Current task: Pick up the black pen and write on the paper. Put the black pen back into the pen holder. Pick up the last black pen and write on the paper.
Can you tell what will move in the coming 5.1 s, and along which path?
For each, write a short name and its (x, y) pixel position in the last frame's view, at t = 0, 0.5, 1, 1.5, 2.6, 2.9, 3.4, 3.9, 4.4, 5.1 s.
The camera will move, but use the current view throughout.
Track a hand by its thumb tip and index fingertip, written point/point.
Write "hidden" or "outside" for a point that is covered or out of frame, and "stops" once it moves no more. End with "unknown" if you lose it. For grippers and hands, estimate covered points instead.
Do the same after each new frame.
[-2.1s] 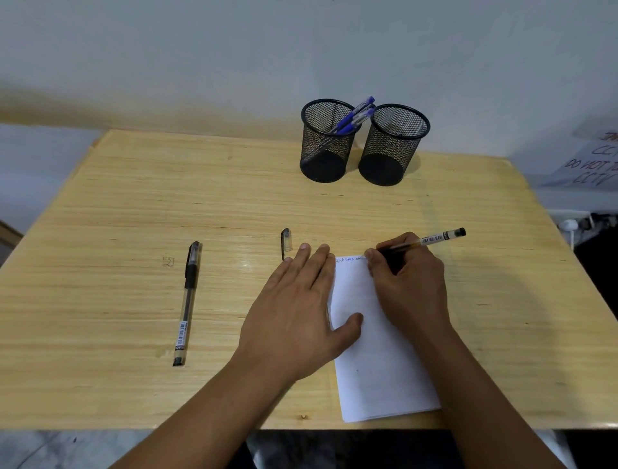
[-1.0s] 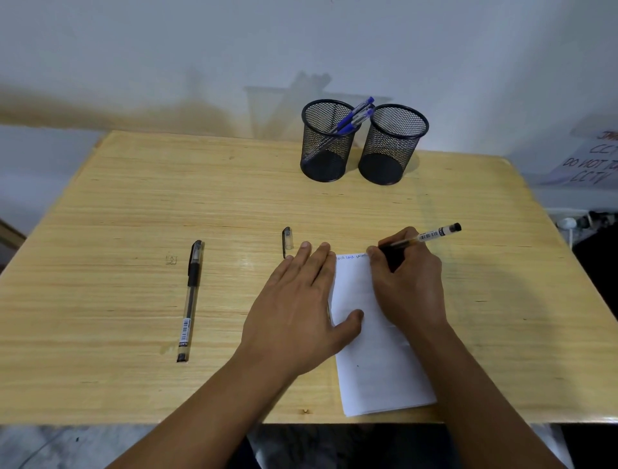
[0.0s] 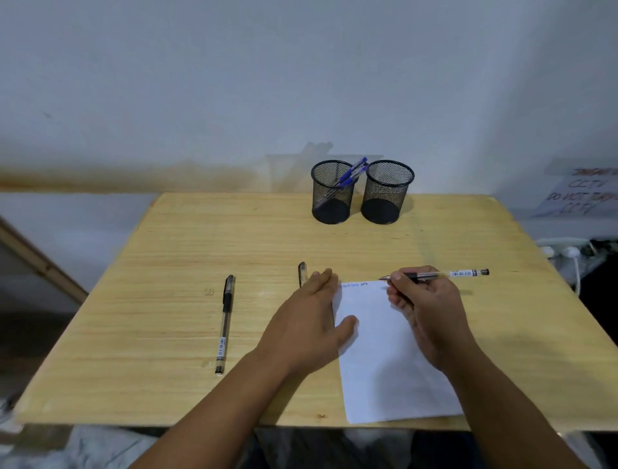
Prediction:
black pen: (436, 275) (439, 291) (417, 272) (408, 277) (420, 174) (398, 180) (397, 182) stops
black pen: (225, 324) (225, 324) (225, 324) (225, 324) (225, 324) (225, 324) (225, 324) (220, 320) (218, 321) (383, 292)
clear pen cap with black clip: (302, 273) (305, 275) (334, 266) (347, 272) hidden hidden (418, 169) stops
clear pen cap with black clip: (230, 285) (230, 285) (230, 285) (230, 285) (230, 285) (230, 285) (230, 285) (229, 287) (238, 275) (355, 246)
left hand: (352, 312)/(335, 265) (295, 275)/(310, 284) (327, 268)/(333, 262) (341, 273)/(351, 267) (392, 216)/(372, 210) (397, 207)/(377, 206) (379, 217)/(365, 212) (242, 316)/(242, 303) (219, 336)/(224, 336) (349, 262)/(353, 256)
right hand: (395, 275)/(391, 276) (394, 293)/(396, 285) (381, 274)/(387, 268) (374, 277)/(380, 269) (440, 178)/(434, 182) (409, 166)/(411, 169) (404, 165)/(406, 162) (269, 258)/(266, 247) (224, 275)/(229, 271) (366, 258)/(351, 260)

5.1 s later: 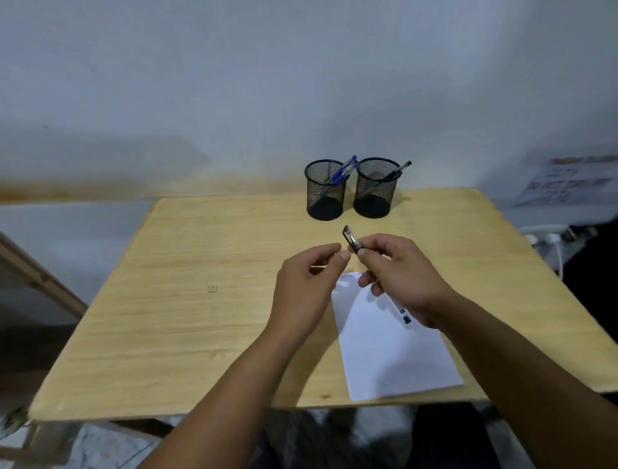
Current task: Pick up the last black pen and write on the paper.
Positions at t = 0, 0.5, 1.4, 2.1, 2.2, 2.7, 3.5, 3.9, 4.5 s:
black pen: (378, 275) (383, 279) (402, 304) (417, 287) (423, 278) (407, 265) (411, 262) stops
clear pen cap with black clip: (350, 237) (363, 249) (296, 270) (306, 266) stops
left hand: (345, 250)/(348, 245) (365, 248)/(377, 256) (297, 260)/(296, 273) (351, 305)/(335, 271) (352, 306)/(336, 277) (353, 304)/(335, 270) stops
right hand: (360, 247)/(347, 249) (376, 256)/(368, 276) (394, 282)/(384, 265) (392, 280)/(391, 260) (396, 271)/(391, 260) (376, 268)/(377, 266) (380, 263)/(382, 270) stops

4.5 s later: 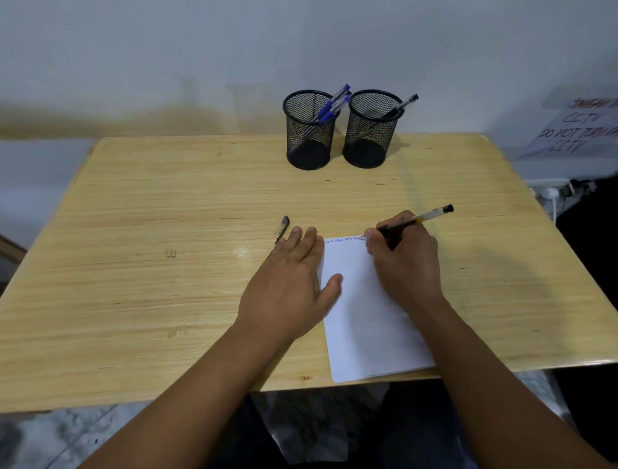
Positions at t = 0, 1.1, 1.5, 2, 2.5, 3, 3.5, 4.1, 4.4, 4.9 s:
black pen: (408, 222) (410, 221) (412, 221) (433, 222) (453, 219) (451, 236) (457, 207) (440, 215) (431, 225) (441, 103)
clear pen cap with black clip: (283, 227) (283, 227) (283, 227) (283, 227) (283, 218) (284, 208) (352, 188) (370, 199) (369, 214) hidden
left hand: (338, 270)/(318, 228) (339, 270)/(319, 230) (339, 271)/(319, 227) (339, 270)/(319, 228) (318, 244)/(310, 230) (294, 210)/(296, 210) (338, 184)/(338, 179) (357, 196)/(357, 194) (354, 215)/(358, 212) (386, 165)/(377, 165)
right hand: (373, 227)/(377, 232) (375, 228)/(380, 229) (376, 227)/(380, 230) (397, 222)/(396, 226) (408, 218)/(409, 221) (402, 238)/(407, 235) (395, 207)/(410, 195) (391, 211)/(402, 195) (383, 222)/(394, 211) (441, 129)/(445, 122)

